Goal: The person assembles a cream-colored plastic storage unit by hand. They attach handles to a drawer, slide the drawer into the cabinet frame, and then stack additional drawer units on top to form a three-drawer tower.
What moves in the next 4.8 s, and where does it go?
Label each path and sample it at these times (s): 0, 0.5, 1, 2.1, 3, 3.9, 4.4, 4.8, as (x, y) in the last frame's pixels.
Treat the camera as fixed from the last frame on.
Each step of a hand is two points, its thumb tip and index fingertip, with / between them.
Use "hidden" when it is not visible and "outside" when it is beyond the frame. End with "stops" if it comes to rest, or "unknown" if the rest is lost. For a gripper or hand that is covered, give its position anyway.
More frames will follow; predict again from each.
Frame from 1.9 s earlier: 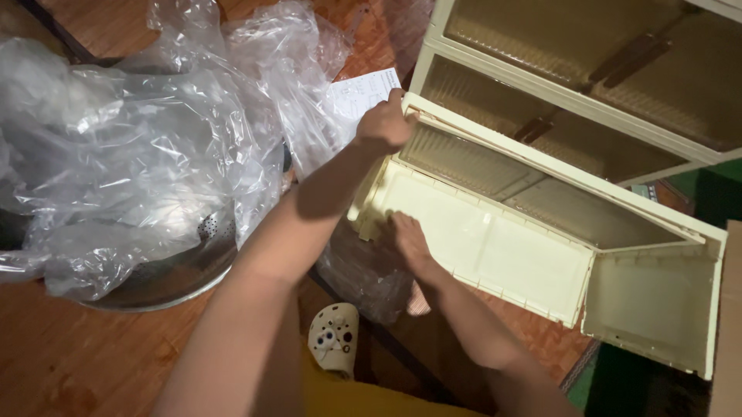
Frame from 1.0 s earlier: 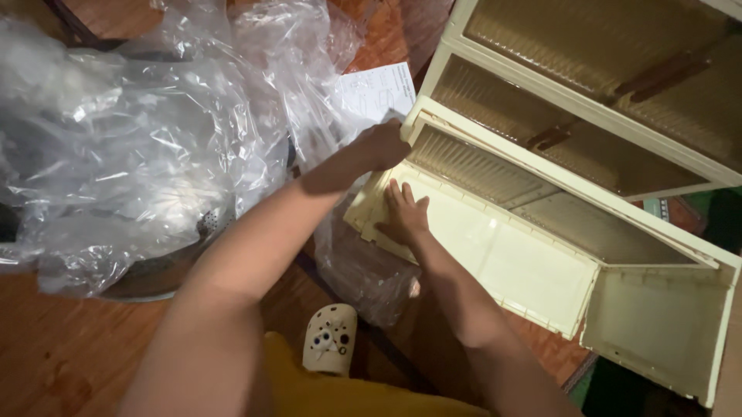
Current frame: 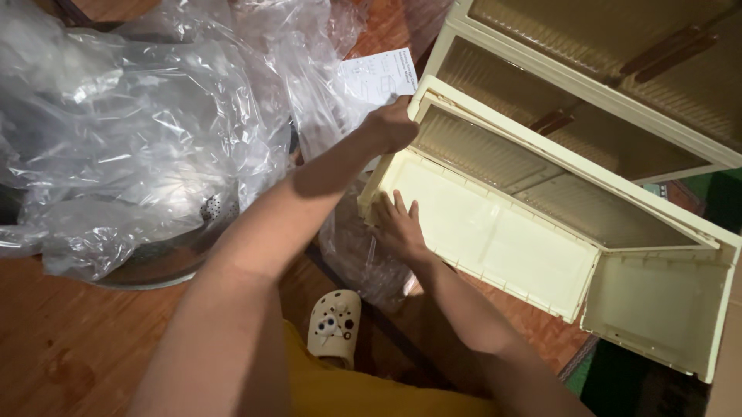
cream plastic storage unit with ribbed translucent doors: (545, 229) (544, 231) (552, 232) (547, 228) (516, 232) (521, 233) (493, 248) (498, 255)
left hand: (410, 126)/(410, 100) (412, 126)/(412, 100) (442, 108)/(442, 81) (449, 105)/(438, 82) (527, 147)/(527, 120) (591, 188)/(590, 178) (418, 272)/(408, 267) (408, 266)/(391, 264)
right hand: (374, 232)/(378, 203) (381, 232)/(382, 206) (419, 180)/(437, 157) (395, 196)/(422, 164) (585, 217)/(592, 215) (566, 201)/(579, 161) (565, 228)/(586, 224) (574, 254)/(598, 251)

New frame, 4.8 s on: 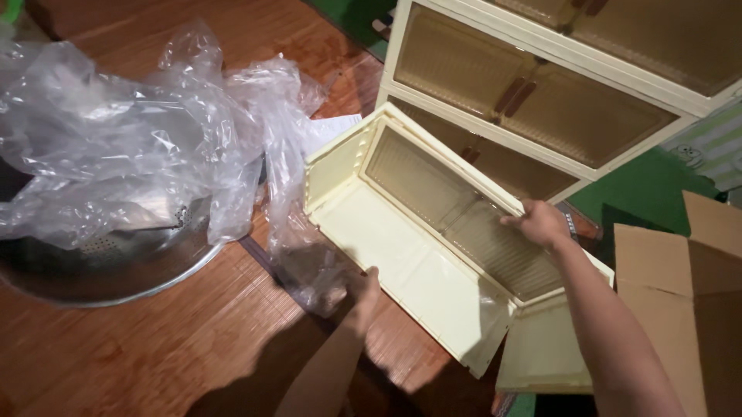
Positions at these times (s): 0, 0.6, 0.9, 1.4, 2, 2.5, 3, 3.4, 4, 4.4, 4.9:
cream plastic storage unit with ribbed translucent doors: (446, 243) (394, 228) (362, 238) (368, 249) (398, 256) (403, 246) (408, 231) (416, 228) (416, 226) (416, 232) (424, 229)
left hand: (373, 270)/(359, 273) (308, 195)/(300, 194) (309, 174)/(297, 170) (380, 180)/(368, 173) (348, 210)/(347, 207) (320, 223)/(313, 214) (272, 243)/(240, 215) (281, 248)/(272, 229) (287, 253)/(284, 235) (286, 252)/(285, 235) (292, 251)/(278, 231)
right hand: (501, 224)/(522, 222) (461, 256)/(464, 258) (404, 291)/(402, 283) (389, 303)/(381, 298) (402, 310)/(394, 307) (391, 301)/(395, 300) (308, 231)/(304, 210) (298, 228)/(314, 219) (289, 230)/(318, 217) (283, 240)/(302, 216) (271, 235)/(288, 220)

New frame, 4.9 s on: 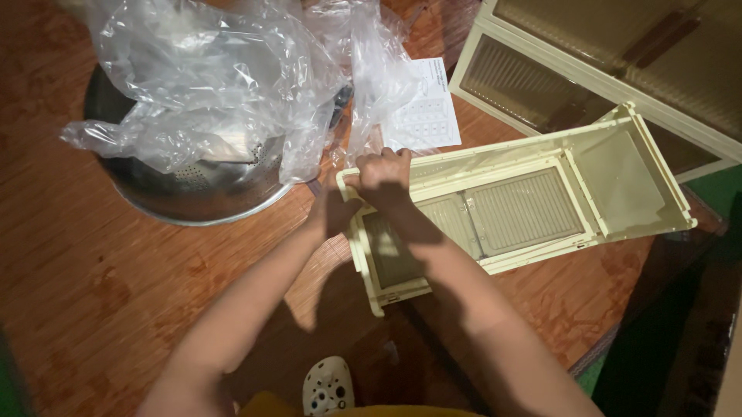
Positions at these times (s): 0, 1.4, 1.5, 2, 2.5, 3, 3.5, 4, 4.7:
cream plastic storage unit with ribbed translucent doors: (508, 206) (493, 220) (492, 220) (476, 223) (486, 209) (490, 206) (486, 205) (492, 200) (475, 207)
left hand: (360, 201)/(350, 178) (362, 183)/(358, 161) (377, 184)/(373, 157) (516, 168)/(526, 132) (607, 150)/(619, 126) (608, 140)/(608, 137) (603, 147)/(593, 142) (615, 149)/(660, 141) (565, 153)/(563, 155)
right hand: (343, 181)/(363, 169) (375, 198)/(379, 181) (411, 201)/(414, 187) (628, 169)/(655, 150) (628, 177)/(625, 168) (635, 180)/(632, 171) (633, 183)/(629, 172) (629, 184)/(627, 175) (633, 177)/(659, 170)

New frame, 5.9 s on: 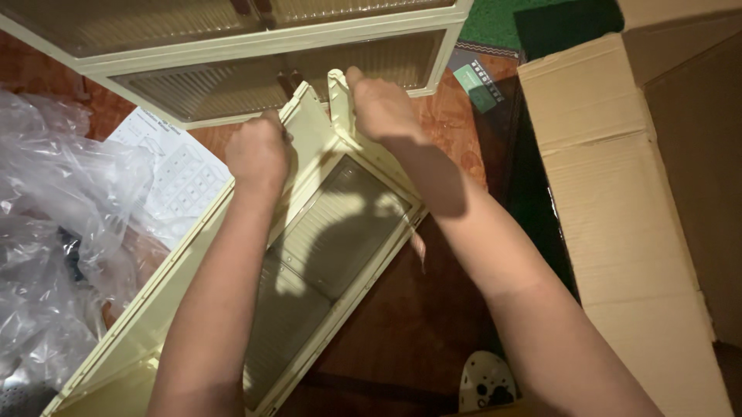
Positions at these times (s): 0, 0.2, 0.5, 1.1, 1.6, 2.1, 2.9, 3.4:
cream plastic storage unit with ribbed translucent doors: (255, 266) (257, 266) (258, 269) (268, 276) (266, 273) (262, 276) (270, 299) (292, 266)
left hand: (285, 132)/(278, 132) (286, 134)/(280, 135) (279, 136)/(282, 136) (285, 140)/(289, 134) (286, 137)/(291, 135) (314, 103)/(313, 108) (188, 222)/(166, 189) (147, 413)/(115, 389)
right hand: (369, 107)/(360, 87) (368, 108)/(358, 86) (370, 108)/(355, 89) (360, 113)/(348, 93) (360, 111)/(348, 93) (360, 115)/(350, 100) (327, 129)/(316, 93) (307, 305)/(267, 269)

